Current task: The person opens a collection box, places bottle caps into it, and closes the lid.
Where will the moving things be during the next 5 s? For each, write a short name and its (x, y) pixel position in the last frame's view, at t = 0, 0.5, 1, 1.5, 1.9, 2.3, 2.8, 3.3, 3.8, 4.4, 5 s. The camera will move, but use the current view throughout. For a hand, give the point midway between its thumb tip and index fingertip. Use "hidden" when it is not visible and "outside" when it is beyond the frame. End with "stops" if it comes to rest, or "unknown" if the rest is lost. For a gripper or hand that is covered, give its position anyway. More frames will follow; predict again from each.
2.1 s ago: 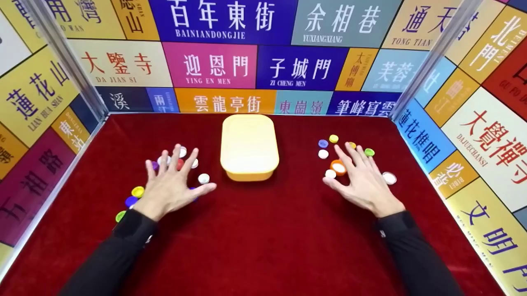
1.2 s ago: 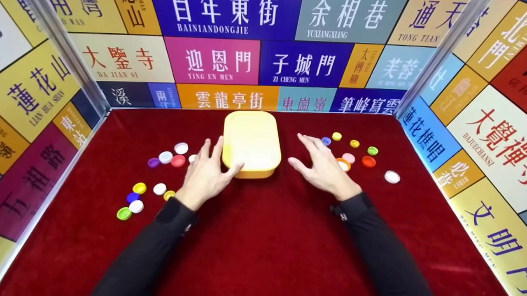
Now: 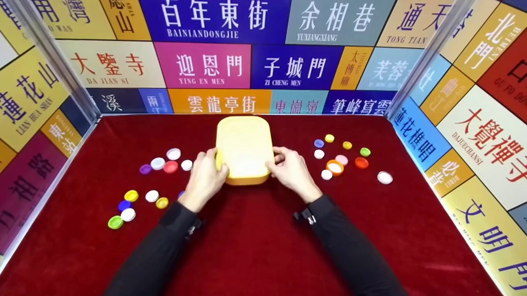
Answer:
yellow plastic box: (245, 165) (247, 172) (252, 181) (255, 191) (257, 195) (258, 195) (258, 194) (262, 195) (265, 194) (268, 193) (269, 192)
yellow plastic lid: (245, 147) (247, 153) (252, 162) (255, 172) (258, 177) (258, 176) (259, 178) (263, 182) (266, 184) stops
left hand: (225, 152) (227, 157) (230, 166) (233, 176) (235, 180) (235, 180) (235, 179) (236, 178) (234, 171) (231, 166) (233, 171)
right hand: (275, 151) (280, 156) (283, 167) (285, 180) (288, 180) (285, 144) (286, 142) (299, 152) (307, 161) (313, 169) (314, 172)

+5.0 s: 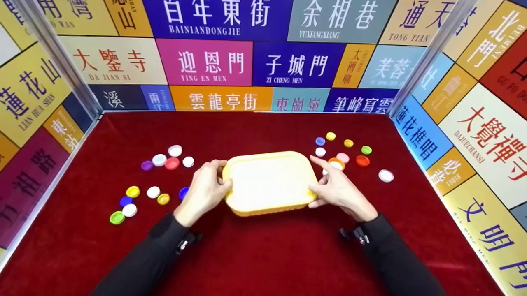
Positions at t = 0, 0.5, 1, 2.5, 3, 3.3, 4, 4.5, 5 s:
yellow plastic lid: (270, 182) (269, 182) (269, 181) (268, 182) (268, 179) (267, 179) (266, 175) (266, 171) (267, 155)
right hand: (315, 170) (314, 174) (312, 173) (300, 205) (301, 200) (301, 197) (303, 189) (305, 181) (311, 161)

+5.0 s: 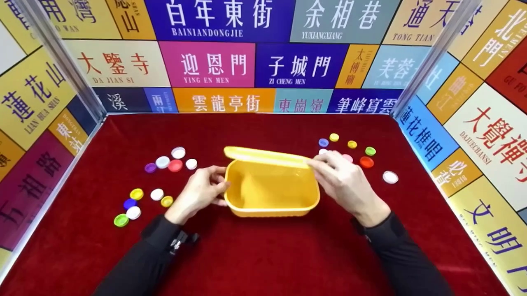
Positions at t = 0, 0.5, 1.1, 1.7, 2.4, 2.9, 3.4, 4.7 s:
yellow plastic lid: (270, 158) (278, 117) (286, 118) (289, 133) stops
right hand: (315, 163) (316, 129) (312, 127) (316, 141) (321, 140) (322, 139) (336, 146) (339, 165)

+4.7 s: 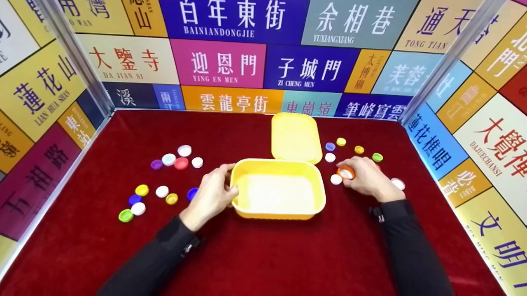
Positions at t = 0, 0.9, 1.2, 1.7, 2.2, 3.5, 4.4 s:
orange bottle cap with white liner: (346, 173) (342, 166) (328, 166) (299, 178) (293, 193) stops
right hand: (345, 170) (340, 162) (327, 162) (299, 177) (297, 192) (326, 154) (348, 162)

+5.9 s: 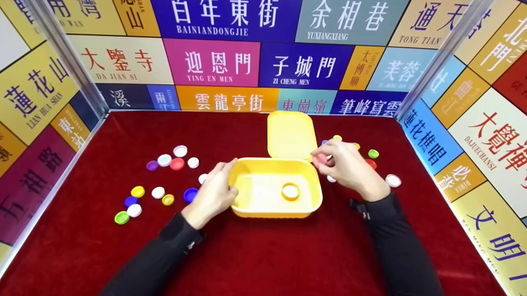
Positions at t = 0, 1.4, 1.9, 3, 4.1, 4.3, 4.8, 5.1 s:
pink bottle cap: (319, 160) (277, 200) stops
yellow bottle cap: (338, 138) (338, 138) (338, 138) (338, 138) (338, 143) (338, 145) (334, 143) (321, 146)
right hand: (317, 157) (280, 188) (284, 178) (327, 139) (337, 141) (339, 142) (334, 141) (322, 143)

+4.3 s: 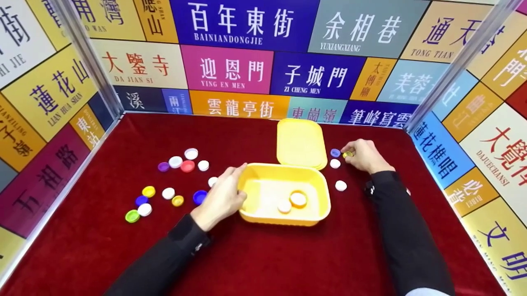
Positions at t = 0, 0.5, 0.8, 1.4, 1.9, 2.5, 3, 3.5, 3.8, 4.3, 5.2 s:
yellow bottle cap: (348, 154) (343, 152) (331, 154) (293, 175) (280, 193) (279, 197) stops
right hand: (348, 151) (343, 151) (332, 151) (295, 174) (284, 191) (285, 189) (291, 178) (309, 162) (326, 153) (356, 155) (372, 168)

